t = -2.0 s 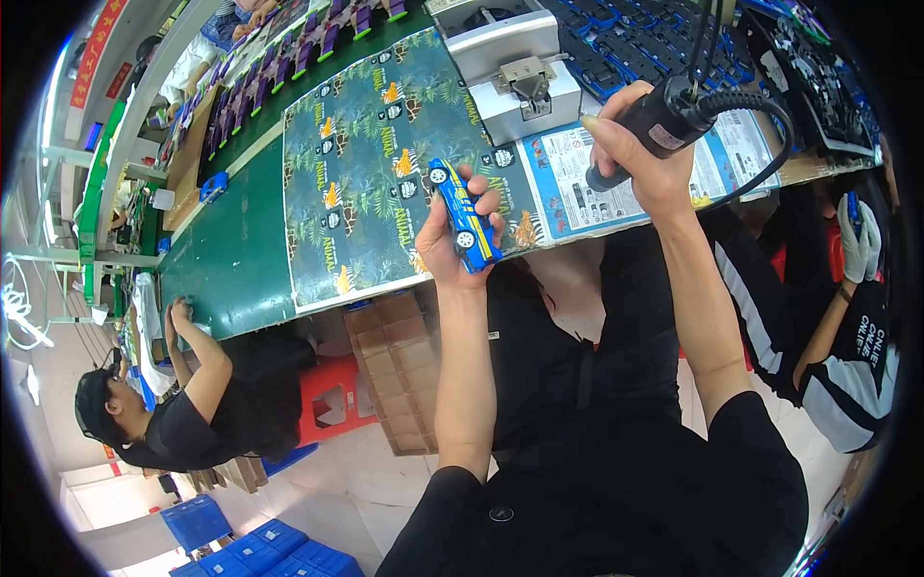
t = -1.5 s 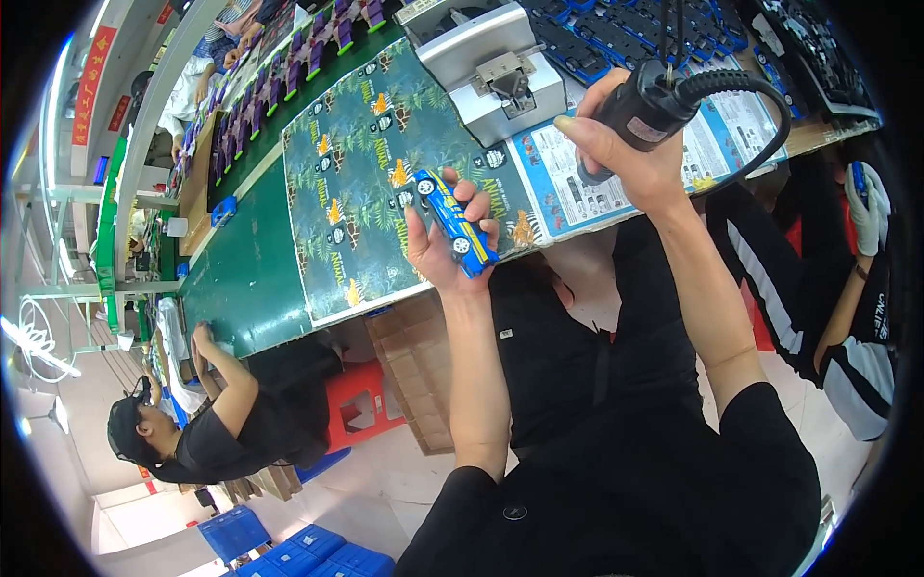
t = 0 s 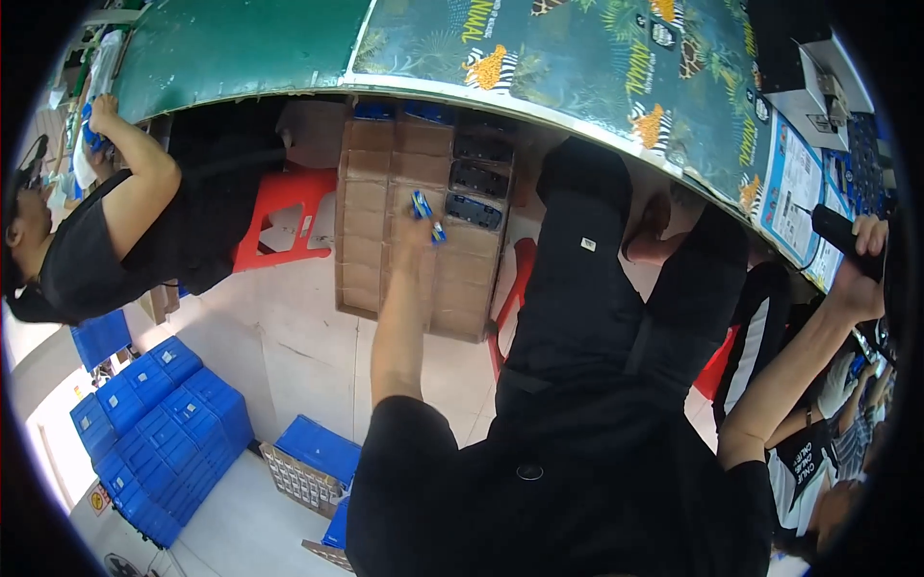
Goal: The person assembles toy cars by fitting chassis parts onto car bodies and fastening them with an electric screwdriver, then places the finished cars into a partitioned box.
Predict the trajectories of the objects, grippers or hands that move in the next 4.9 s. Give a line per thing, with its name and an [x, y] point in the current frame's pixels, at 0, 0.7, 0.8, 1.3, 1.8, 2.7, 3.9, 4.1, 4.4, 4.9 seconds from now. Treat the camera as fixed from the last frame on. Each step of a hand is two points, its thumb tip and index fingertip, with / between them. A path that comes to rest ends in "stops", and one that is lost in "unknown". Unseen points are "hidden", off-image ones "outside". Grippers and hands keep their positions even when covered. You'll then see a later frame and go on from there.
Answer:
blue toy car with yellow stripes: hidden hidden hidden hidden [832, 71] [862, 253] [869, 271] [869, 271] [866, 263] [875, 270]
black electric screwdriver: [852, 241] [855, 257] [859, 254] [846, 415] [843, 391] [840, 307] [819, 307] [819, 306] [819, 298] [827, 281]
left hand: [434, 215]/[424, 206] [426, 162]/[406, 140] [405, 166]/[397, 155] [758, 241]/[771, 223] [830, 149]/[825, 86] [857, 223]/[856, 167] unknown

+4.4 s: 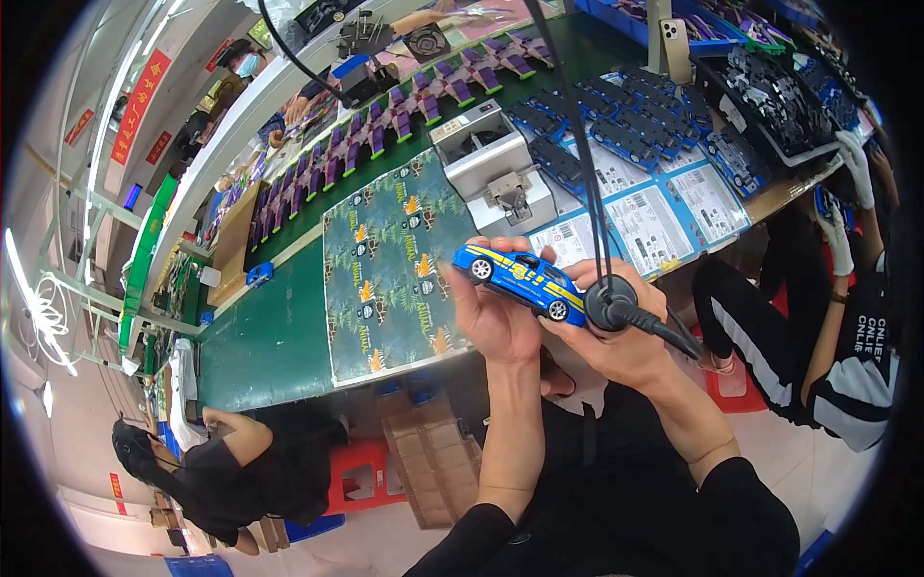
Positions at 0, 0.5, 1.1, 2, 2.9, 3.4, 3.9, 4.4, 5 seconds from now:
blue toy car with yellow stripes: [521, 281] [511, 283] [505, 296] [586, 427] [589, 428] [582, 448] [580, 443] [579, 445] [595, 430]
black electric screwdriver: [611, 303] [610, 284] [602, 234] [588, 293] stops
left hand: [436, 278]/[481, 247] [457, 294]/[494, 249] [530, 286]/[510, 268] [597, 416]/[592, 408] [600, 426]/[593, 411] [575, 414]/[599, 417] [573, 411]/[593, 417] [578, 428]/[594, 424] [599, 428]/[596, 409]
right hand: [554, 326]/[579, 281] [548, 320]/[563, 281] [565, 225]/[572, 208] [581, 405]/[577, 399] [589, 413]/[582, 405] [582, 404]/[581, 407] [581, 402]/[581, 410] [585, 408]/[595, 419] [605, 397]/[593, 401]

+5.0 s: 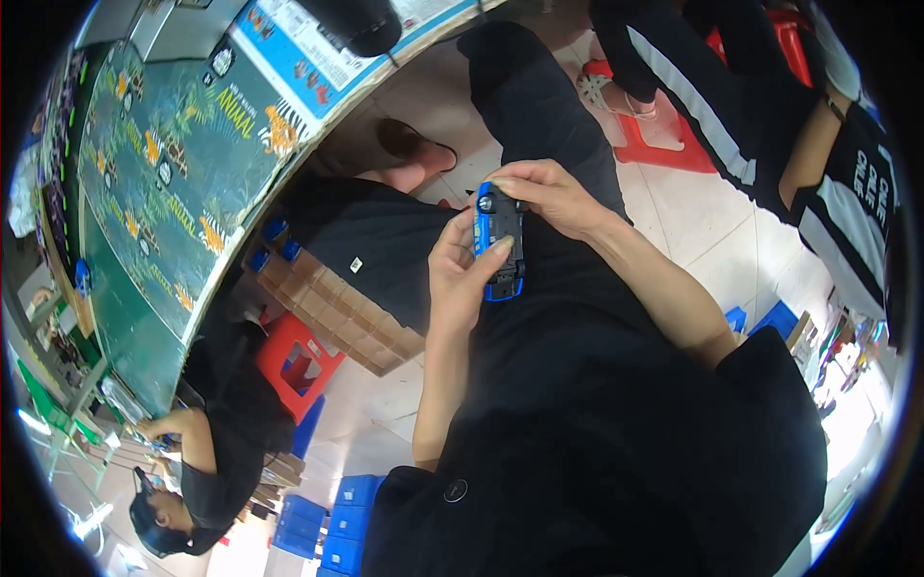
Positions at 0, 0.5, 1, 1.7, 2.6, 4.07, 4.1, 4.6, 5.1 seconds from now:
blue toy car with yellow stripes: [500, 241] [507, 234] [506, 229] [508, 230] [491, 252] [469, 252] [468, 252] [247, 199] [237, 107]
black electric screwdriver: [351, 17] [351, 17] [351, 17] [351, 17] [351, 17] [351, 17] [351, 17] outside hidden
left hand: [505, 241]/[491, 209] [528, 247]/[487, 210] [523, 235]/[492, 213] [533, 242]/[494, 212] [471, 222]/[503, 217] [463, 227]/[468, 207] [460, 226]/[465, 205] [192, 179]/[218, 145] [208, 70]/[209, 60]
right hand: [498, 187]/[482, 196] [526, 187]/[497, 188] [527, 188]/[501, 190] [526, 188]/[501, 188] [486, 197]/[483, 180] [474, 170]/[470, 150] [493, 140]/[490, 118] unknown

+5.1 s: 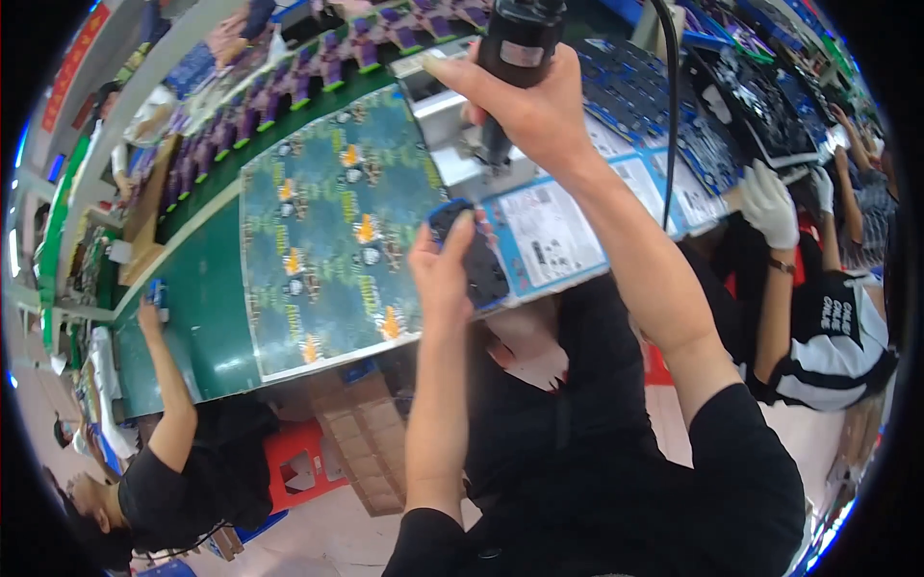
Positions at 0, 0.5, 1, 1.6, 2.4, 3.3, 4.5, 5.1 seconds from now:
blue toy car with yellow stripes: [471, 255] [482, 251] [485, 255] [479, 253] [484, 262] [480, 255] [486, 260] [491, 255]
black electric screwdriver: [514, 65] [546, 98] [608, 134] [561, 146] [532, 187] [583, 91] [622, 63] outside
left hand: [469, 221]/[465, 211] [480, 219]/[478, 208] [487, 222]/[483, 212] [479, 216]/[477, 207] [482, 221]/[477, 214] [482, 219]/[481, 213] [486, 230]/[479, 218] [491, 227]/[483, 214]
right hand: [442, 80]/[464, 85] [486, 79]/[515, 99] [599, 108]/[601, 112] [506, 140]/[523, 141] [449, 221]/[484, 204] [553, 69]/[561, 69] [611, 11]/[620, 25] unknown

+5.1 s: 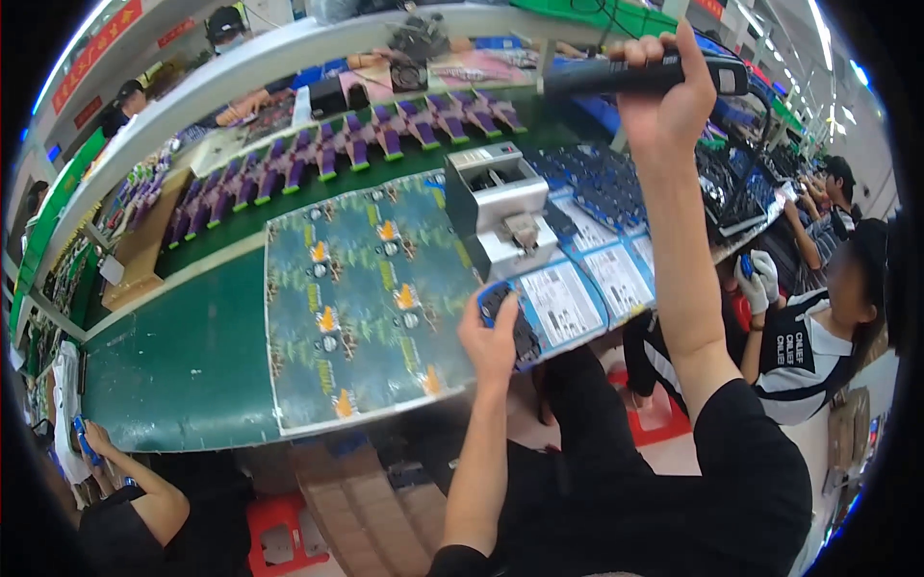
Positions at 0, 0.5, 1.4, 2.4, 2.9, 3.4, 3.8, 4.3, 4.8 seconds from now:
blue toy car with yellow stripes: [510, 323] [504, 329] [499, 327] [482, 328] [493, 357] [515, 358] [526, 381] [526, 379] [507, 392]
black electric screwdriver: [645, 76] [585, 191] [637, 287] [586, 313] [596, 248] [590, 241] stops
left hand: [512, 299]/[502, 290] [504, 303]/[495, 295] [502, 294]/[496, 292] [487, 294]/[483, 288] [477, 325]/[483, 314] [507, 334]/[491, 307] [486, 357]/[499, 347] [500, 368]/[499, 358] [512, 387]/[495, 368]
right hand: [681, 41]/[668, 58] [537, 181]/[548, 185] [609, 294]/[611, 290] [538, 341]/[551, 334] [568, 227]/[572, 229] [552, 394]/[538, 372] [546, 413]/[542, 399] [552, 403]/[536, 407] [538, 402]/[523, 401]

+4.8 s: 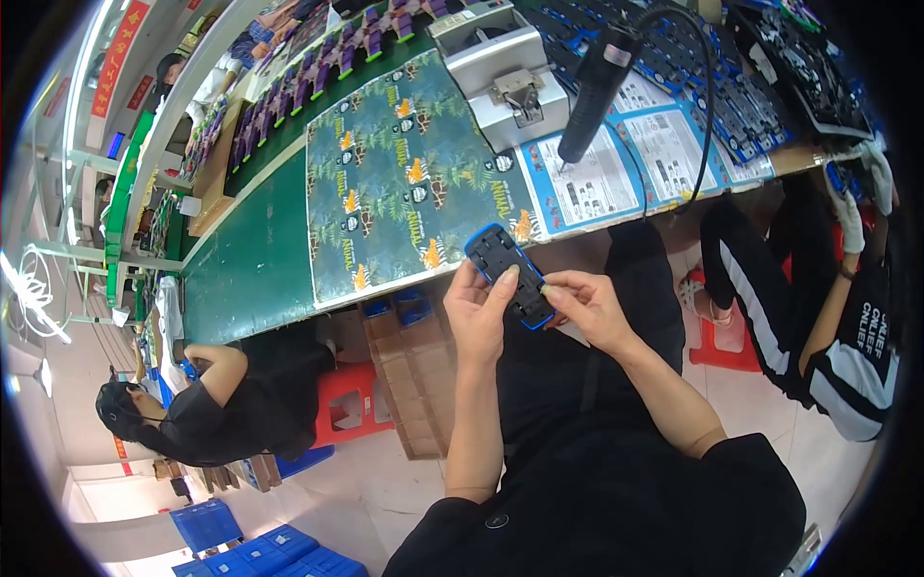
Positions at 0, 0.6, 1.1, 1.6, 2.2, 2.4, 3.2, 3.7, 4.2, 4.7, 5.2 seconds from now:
blue toy car with yellow stripes: [511, 277] [506, 276] [497, 275] [500, 288] [537, 284] [533, 282] [532, 260] [510, 271] [502, 297] [508, 292] [415, 168]
left hand: [512, 273]/[499, 248] [505, 271]/[491, 246] [484, 269]/[486, 248] [462, 273]/[498, 247] [498, 289]/[501, 259] [506, 293]/[499, 260] [567, 282]/[507, 240] [519, 277]/[514, 249] [488, 320]/[499, 255] [483, 304]/[499, 249] [425, 184]/[411, 147]
right hand: [546, 294]/[536, 289] [547, 288]/[542, 252] [568, 301]/[555, 274] [546, 328]/[549, 286] [548, 269]/[533, 263] [544, 267]/[527, 267] [553, 255]/[539, 242] [539, 278]/[539, 242] [505, 319]/[516, 272] [510, 322]/[523, 269] [603, 212]/[620, 172]

